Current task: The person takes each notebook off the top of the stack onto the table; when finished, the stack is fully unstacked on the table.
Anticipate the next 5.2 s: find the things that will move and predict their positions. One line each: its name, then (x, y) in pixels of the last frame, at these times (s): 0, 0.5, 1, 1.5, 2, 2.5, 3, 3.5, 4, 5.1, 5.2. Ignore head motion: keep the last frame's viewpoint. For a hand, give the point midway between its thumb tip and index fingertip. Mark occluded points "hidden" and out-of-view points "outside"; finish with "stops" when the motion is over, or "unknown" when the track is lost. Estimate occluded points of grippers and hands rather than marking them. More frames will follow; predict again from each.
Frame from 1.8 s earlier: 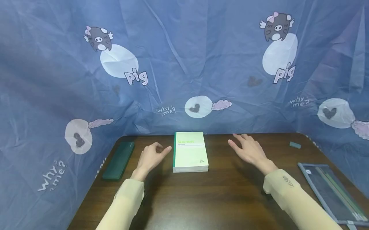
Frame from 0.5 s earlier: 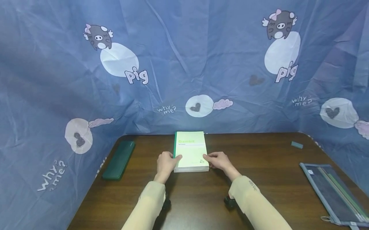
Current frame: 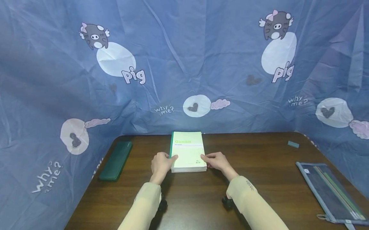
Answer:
light green notebook with green spine: (189, 149) (179, 149) (158, 148) (152, 153) stops
left hand: (173, 156) (163, 153) (143, 152) (137, 158) (138, 160) (141, 163) (141, 162) (159, 153) (171, 152) stops

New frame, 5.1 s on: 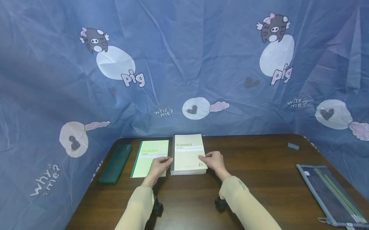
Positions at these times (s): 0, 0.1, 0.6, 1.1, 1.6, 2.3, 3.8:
cream notebook with dark spine: (190, 152) (190, 152) (199, 151) (218, 148) (225, 152) (224, 155) (224, 155)
right hand: (200, 155) (201, 155) (209, 152) (226, 151) (234, 154) (234, 157) (232, 154)

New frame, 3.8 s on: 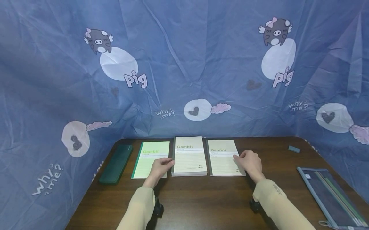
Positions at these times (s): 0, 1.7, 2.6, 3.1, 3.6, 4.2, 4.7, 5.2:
cream notebook with dark spine: (189, 154) (189, 154) (195, 155) (210, 152) (236, 149) (260, 153) (260, 155) (259, 157)
right hand: (233, 156) (198, 159) (207, 154) (221, 151) (245, 150) (270, 153) (270, 157) (271, 160)

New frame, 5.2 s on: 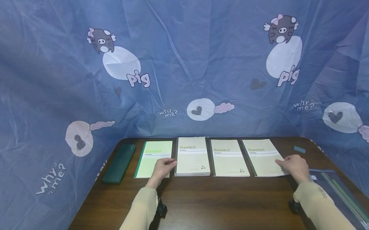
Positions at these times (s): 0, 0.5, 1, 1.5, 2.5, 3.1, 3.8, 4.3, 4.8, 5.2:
cream notebook with dark spine: (192, 155) (192, 155) (192, 155) (192, 155) (192, 155) (192, 155) (191, 155) (193, 155) (195, 154) (202, 154)
right hand: (275, 160) (274, 162) (275, 162) (271, 156) (215, 153) (203, 153) (200, 154) (201, 154) (205, 153) (212, 151)

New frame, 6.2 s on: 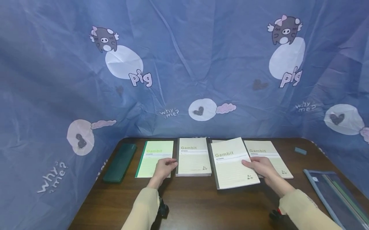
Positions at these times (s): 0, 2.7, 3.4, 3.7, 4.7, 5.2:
cream notebook with dark spine: (233, 163) hidden hidden (290, 208) stops

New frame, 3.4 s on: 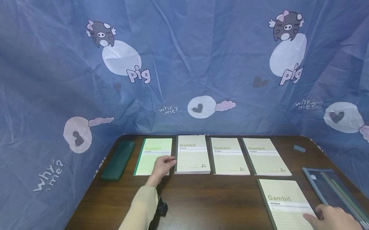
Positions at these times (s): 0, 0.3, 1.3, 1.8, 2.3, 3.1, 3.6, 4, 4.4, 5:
cream notebook with dark spine: (192, 153) (192, 153) (192, 153) (192, 153) (192, 153) (193, 153) (193, 153) (195, 154) (199, 153) (214, 158)

